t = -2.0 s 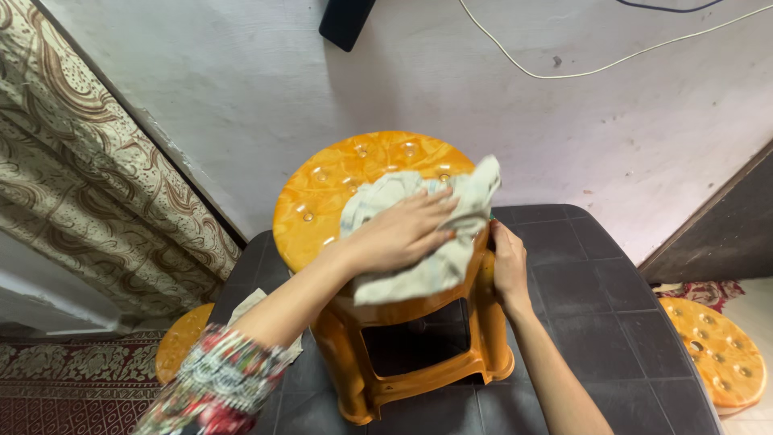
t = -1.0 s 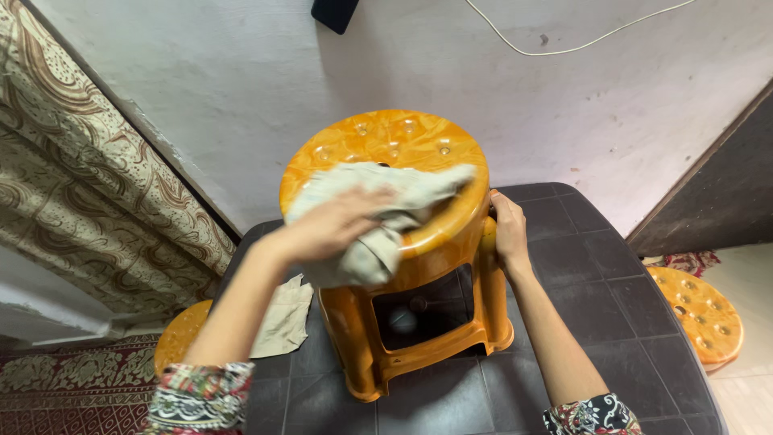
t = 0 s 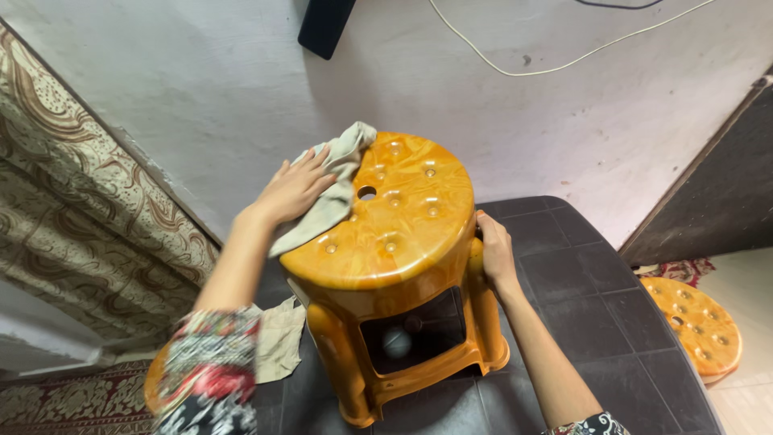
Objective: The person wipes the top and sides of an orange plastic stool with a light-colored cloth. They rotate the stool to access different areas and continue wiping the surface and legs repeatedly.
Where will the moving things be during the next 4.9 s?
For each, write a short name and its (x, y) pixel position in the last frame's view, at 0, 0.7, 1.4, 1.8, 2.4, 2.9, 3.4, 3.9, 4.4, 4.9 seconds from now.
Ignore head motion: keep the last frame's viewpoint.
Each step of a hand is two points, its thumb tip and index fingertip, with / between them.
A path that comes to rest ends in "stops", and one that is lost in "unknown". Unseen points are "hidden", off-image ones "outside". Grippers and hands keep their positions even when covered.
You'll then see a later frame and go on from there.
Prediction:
orange plastic stool: (389, 260) (387, 258) (390, 255) (389, 242) (388, 240) (389, 240) (389, 238) (390, 240) (396, 254) (396, 262)
light grey-green wiping cloth: (326, 187) (340, 215) (378, 236) (344, 263) (352, 384) (312, 322) (330, 344) (282, 226) (308, 295) (283, 214)
left hand: (329, 185)/(336, 170) (333, 227)/(354, 205) (388, 264)/(403, 238) (359, 295)/(363, 285) (366, 388)/(336, 375) (361, 333)/(337, 318) (372, 351)/(360, 353) (275, 215)/(281, 201) (324, 297)/(321, 285) (281, 211)/(292, 206)
right hand: (484, 215)/(466, 231) (483, 213)/(470, 231) (481, 211)/(461, 217) (483, 212)/(464, 218) (487, 214)/(468, 222) (486, 212)/(467, 220) (484, 211)/(467, 222) (489, 211)/(468, 220) (495, 190)/(479, 194) (488, 196)/(470, 204)

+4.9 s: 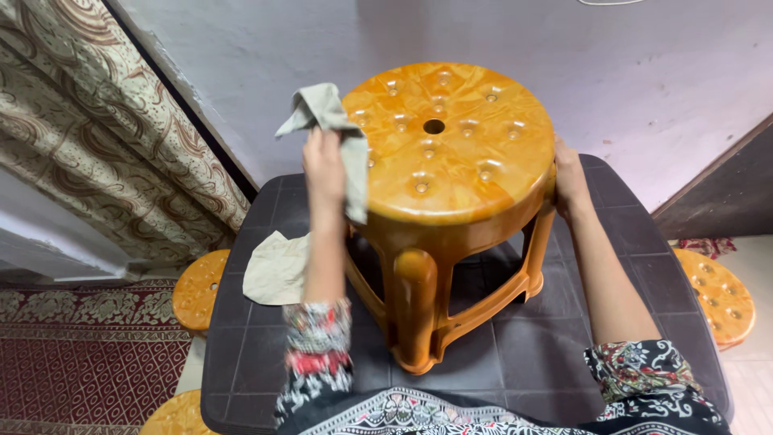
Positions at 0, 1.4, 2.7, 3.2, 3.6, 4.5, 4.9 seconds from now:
light grey-green wiping cloth: (332, 135) (349, 297) (345, 296) (339, 288) (324, 174) (347, 332) (366, 328)
left hand: (332, 131)/(341, 127) (374, 307)/(372, 306) (356, 296)/(342, 287) (362, 298)/(343, 288) (342, 215)/(324, 188) (338, 320)/(334, 307) (384, 344)/(362, 319)
right hand: (555, 132)/(529, 142) (457, 164)/(456, 132) (454, 165)/(453, 135) (453, 168)/(450, 138) (458, 162)/(459, 142) (546, 189)/(524, 172) (539, 144)/(523, 148)

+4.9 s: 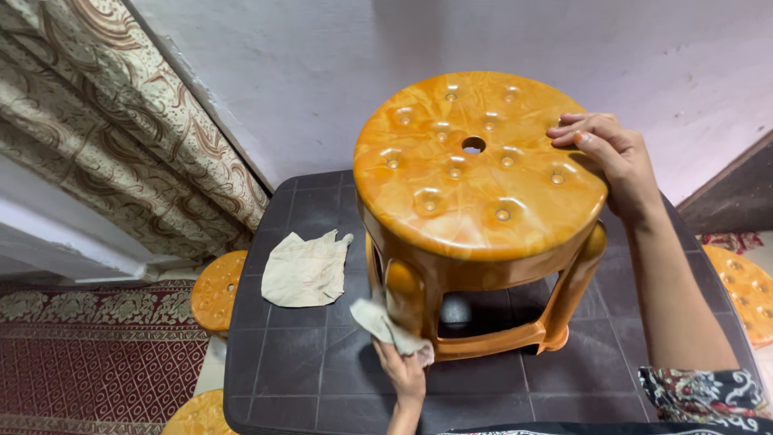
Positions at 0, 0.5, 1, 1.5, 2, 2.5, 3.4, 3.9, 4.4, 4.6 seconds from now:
orange plastic stool: (477, 205) (475, 207) (479, 219) (478, 202) (477, 206) (474, 208) (473, 224) (473, 223) (493, 227) (491, 224)
light grey-green wiping cloth: (389, 329) (359, 118) (350, 180) (424, 334) (376, 301) (390, 328) (342, 203) (342, 148) (362, 256) (371, 307)
left hand: (408, 345)/(384, 320) (359, 104)/(377, 95) (341, 186)/(341, 166) (463, 356)/(442, 336) (391, 304)/(377, 296) (404, 326)/(389, 319) (339, 185)/(360, 174) (339, 147)/(352, 132) (378, 273)/(353, 245) (376, 304)/(361, 283)
right hand: (579, 138)/(559, 141) (533, 180)/(535, 158) (552, 172)/(542, 145) (522, 153)/(527, 130) (509, 164)/(512, 134) (507, 168)/(512, 136) (491, 205)/(492, 182) (549, 200)/(538, 208) (571, 150)/(552, 148) (534, 178)/(516, 143)

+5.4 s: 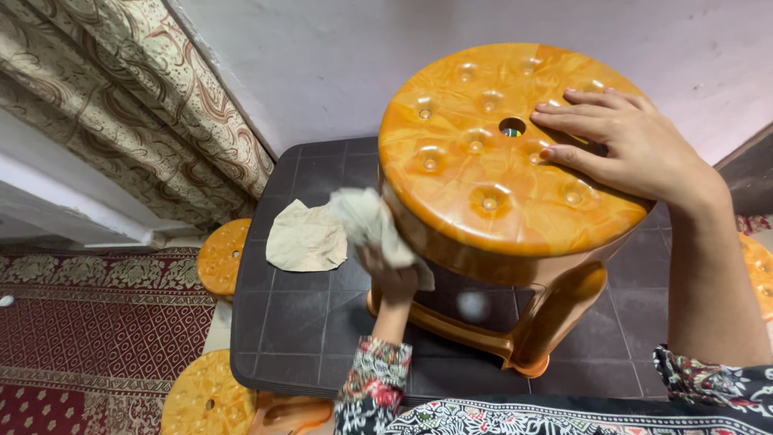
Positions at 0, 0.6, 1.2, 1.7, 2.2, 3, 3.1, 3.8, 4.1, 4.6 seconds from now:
orange plastic stool: (507, 199) (504, 200) (500, 202) (505, 201) (504, 204) (496, 188) (502, 190) stops
light grey-green wiping cloth: (377, 230) (366, 198) (374, 290) (372, 206) (369, 221) (395, 247) (403, 255) (373, 110) (384, 215) (385, 315)
left hand: (390, 250)/(373, 228) (388, 216)/(367, 191) (376, 296)/(370, 278) (385, 232)/(380, 211) (379, 241)/(375, 220) (401, 251)/(391, 227) (427, 273)/(403, 242) (377, 88)/(396, 91) (385, 225)/(381, 201) (409, 350)/(408, 339)
right hand: (548, 159)/(539, 117) (544, 159)/(536, 116) (543, 163)/(533, 120) (548, 163)/(538, 122) (546, 161)/(541, 125) (596, 106)/(577, 94) (563, 119)/(555, 93) (520, 153)/(515, 118) (519, 154)/(516, 121) (486, 153)/(501, 131)

